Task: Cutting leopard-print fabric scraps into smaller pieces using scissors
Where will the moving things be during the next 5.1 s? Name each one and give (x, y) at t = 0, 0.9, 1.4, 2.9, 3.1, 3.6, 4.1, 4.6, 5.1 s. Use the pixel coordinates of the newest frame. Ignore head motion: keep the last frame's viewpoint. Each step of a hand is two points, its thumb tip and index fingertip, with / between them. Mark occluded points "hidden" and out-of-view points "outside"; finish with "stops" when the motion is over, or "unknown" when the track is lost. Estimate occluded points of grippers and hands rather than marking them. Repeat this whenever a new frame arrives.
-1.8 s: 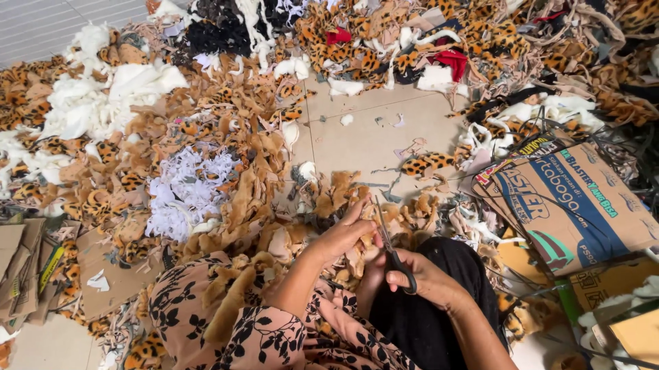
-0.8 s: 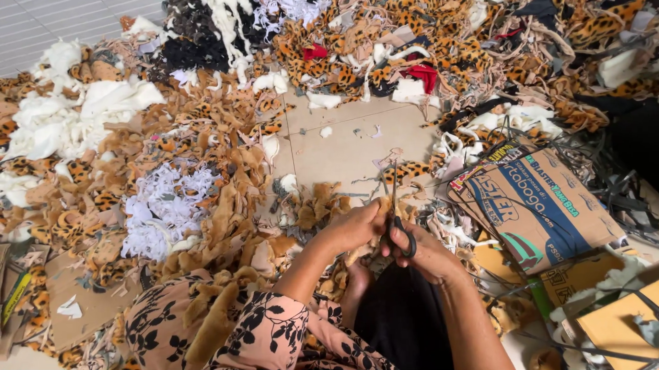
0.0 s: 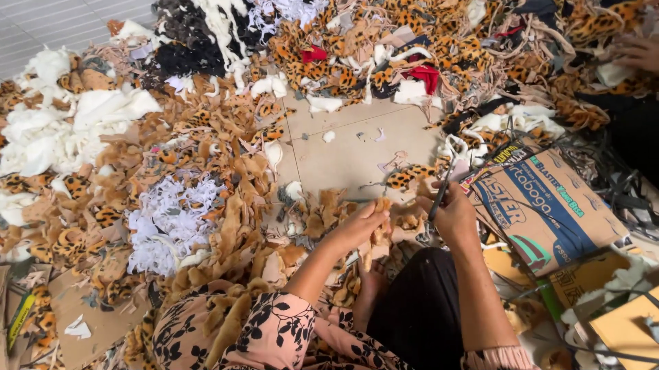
black-handled scissors: (443, 189) (470, 175) (422, 208) (483, 149) (460, 191) (401, 270) (382, 267) (389, 252) (389, 271)
ragged tan fur scrap: (383, 221) (416, 223) (394, 240) (414, 218) (401, 219) (390, 215) (381, 219) (381, 222) (380, 230)
left hand: (391, 213)/(389, 206) (390, 262)/(397, 263) (392, 228)/(402, 234) (385, 241)/(391, 239) (376, 234)/(382, 234) (378, 219)/(390, 211) (366, 235)/(384, 217) (369, 236)/(375, 237) (364, 239)/(368, 243)
right hand: (415, 202)/(431, 187) (445, 167)/(458, 155) (394, 231)/(408, 214) (459, 168)/(470, 156) (437, 194)/(446, 188) (392, 292)/(386, 281) (376, 295)/(368, 282) (379, 271)/(368, 260) (377, 297)/(370, 285)

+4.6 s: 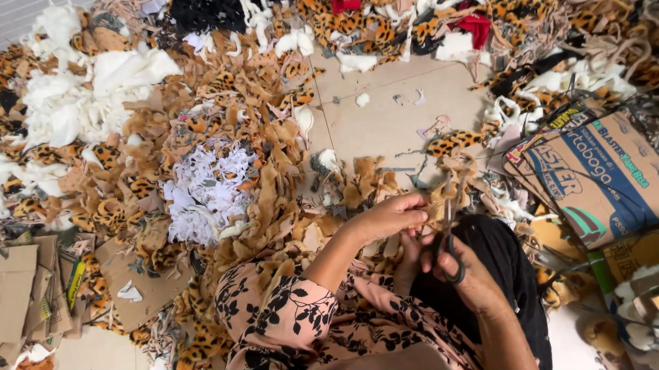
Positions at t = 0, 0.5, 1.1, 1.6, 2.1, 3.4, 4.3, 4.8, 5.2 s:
black-handled scissors: (449, 236) (452, 258) (494, 273) (485, 205) (499, 216) (424, 146) (431, 176) (415, 204) (309, 152)
ragged tan fur scrap: (438, 203) (439, 213) (474, 225) (464, 186) (459, 192) hidden hidden hidden hidden
long tan fur strip: hidden hidden hidden hidden hidden (281, 179) (356, 188) (366, 227) (324, 200)
narrow beige fabric strip: hidden hidden hidden hidden hidden hidden (318, 131) (302, 144) (266, 116)
left hand: (425, 219)/(430, 219) (422, 222)/(424, 225) (479, 230)/(474, 235) (458, 201)/(454, 201) (450, 195)/(442, 165) (325, 170)/(335, 167) (374, 210)/(385, 206) (332, 198)/(336, 191) (319, 191)/(325, 186)
right hand: (440, 257)/(422, 243) (442, 285)/(427, 269) (470, 295)/(474, 285) (474, 216)/(472, 226) (466, 211)/(473, 207) (405, 161)/(420, 151) (415, 183)/(424, 175) (422, 223)/(421, 209) (325, 163)/(313, 142)

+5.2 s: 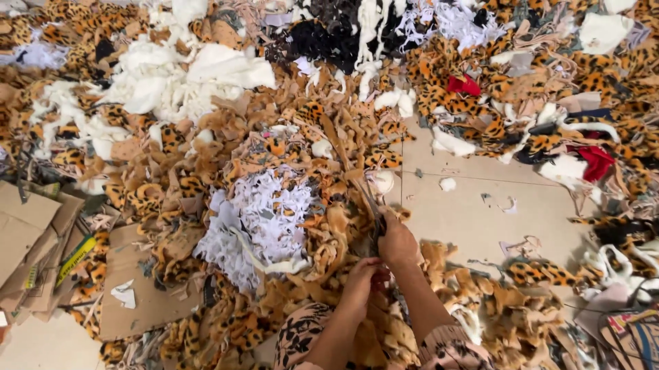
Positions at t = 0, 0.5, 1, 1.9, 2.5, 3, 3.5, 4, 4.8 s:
black-handled scissors: (377, 218) outside outside outside (376, 359) (350, 344) (336, 343) (326, 341) outside
long tan fur strip: (383, 283) (447, 352) outside outside outside outside outside outside outside
narrow beige fabric strip: (348, 164) (363, 195) (340, 205) (350, 231) (334, 221) (326, 217) (319, 218) (316, 219) (360, 203)
left hand: (375, 265)/(383, 262) (415, 260)/(419, 257) (388, 311)/(389, 322) outside outside outside outside outside/(334, 369) (419, 331)/(428, 345)
right hand: (390, 237)/(384, 209) outside/(475, 365) unknown

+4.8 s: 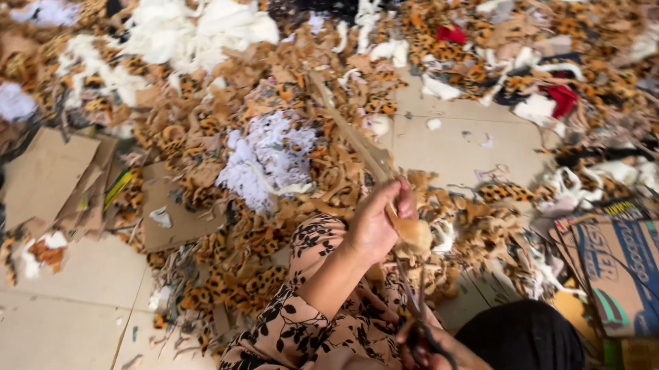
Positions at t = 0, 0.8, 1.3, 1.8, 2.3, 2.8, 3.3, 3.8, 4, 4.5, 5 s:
black-handled scissors: (417, 321) (486, 358) (467, 278) (392, 272) (376, 269) (360, 274) (420, 226) (532, 262) (521, 282) (534, 262) outside
long tan fur strip: (412, 234) (444, 282) (419, 301) (386, 312) (372, 311) (365, 311) (392, 232) (495, 287) (477, 284) (457, 184) (643, 170)
narrow beige fabric strip: (355, 139) (362, 168) (357, 177) (339, 184) (330, 186) (323, 185) (314, 180) stops
left hand: (394, 187)/(401, 197) (437, 254)/(443, 252) (419, 283)/(427, 279) (388, 292)/(398, 307) (370, 298)/(368, 317) (363, 305)/(370, 316) (399, 225)/(415, 207) (531, 292)/(512, 279) (496, 254)/(501, 257) (415, 132)/(419, 122) (502, 205)/(494, 218)
right hand: (431, 332)/(397, 333) (481, 365)/outside (475, 317)/(453, 291) (418, 295)/(402, 284) (393, 291)/(389, 290) (370, 295)/(362, 292) (386, 267)/(394, 234) (485, 281)/(504, 263) (474, 287)/(492, 265) (482, 281)/(479, 266) outside

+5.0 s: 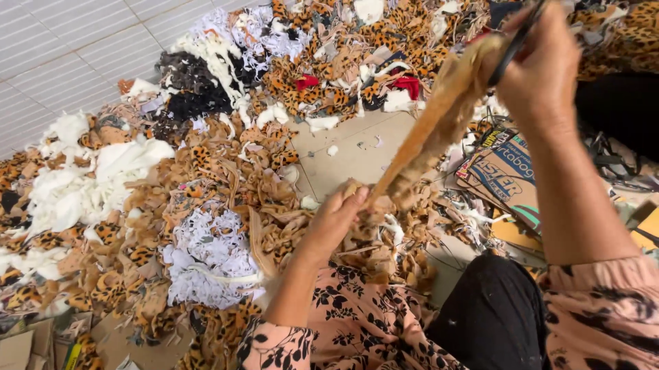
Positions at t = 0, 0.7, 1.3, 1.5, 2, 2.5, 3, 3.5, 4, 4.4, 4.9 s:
black-handled scissors: (523, 31) (405, 298) (366, 284) (370, 277) (383, 280) (367, 332) (421, 324) (392, 312) (360, 291) (359, 282) (344, 276)
long tan fur strip: (427, 123) (391, 237) (398, 233) (401, 230) (404, 227) (402, 262) (385, 238) (381, 243) (377, 238) (385, 241) (381, 250)
left hand: (365, 193)/(373, 204) (351, 239)/(353, 244) (337, 271)/(339, 266) (354, 265)/(357, 259) (362, 264)/(373, 248) (367, 294)/(381, 292) (349, 270)/(366, 254) (334, 278)/(341, 255) (344, 286)/(353, 263) (350, 280)/(354, 285) (346, 304)/(355, 305)
right hand: (502, 53)/(508, 35) (406, 306)/(394, 316) (362, 302)/(354, 293) (369, 295)/(368, 301) (383, 306)/(374, 306) (372, 361)/(384, 353) (421, 355)/(401, 326) (395, 329)/(381, 332) (364, 313)/(361, 316) (359, 305)/(354, 304) (354, 296)/(352, 308)

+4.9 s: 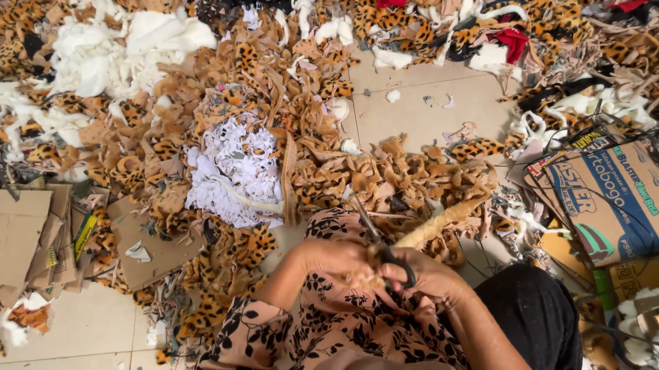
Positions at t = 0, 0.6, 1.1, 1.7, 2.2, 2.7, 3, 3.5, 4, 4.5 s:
black-handled scissors: (381, 247) (394, 268) (378, 298) (379, 271) (394, 254) (426, 250) (437, 253) (452, 245) (441, 258) (553, 195)
long tan fur strip: (427, 230) (373, 192) (356, 204) (378, 202) (390, 208) (412, 214) (415, 215) (422, 219) (431, 233) (491, 203)
left hand: (371, 273)/(379, 275) (322, 211)/(340, 191) (317, 234)/(332, 229) (354, 260)/(370, 220) (381, 259)/(386, 253) (407, 249)/(405, 254) (410, 253)/(409, 253) (420, 252)/(419, 255) (437, 250)/(441, 238) (420, 228)/(427, 222)
right hand: (390, 274)/(378, 279) (392, 294)/(377, 277) (397, 330)/(357, 318) (384, 307)/(361, 288) (391, 281)/(381, 281) (419, 266)/(404, 266) (438, 270)/(414, 271) (455, 249)/(424, 262) (417, 265)/(433, 251) (528, 193)/(552, 188)

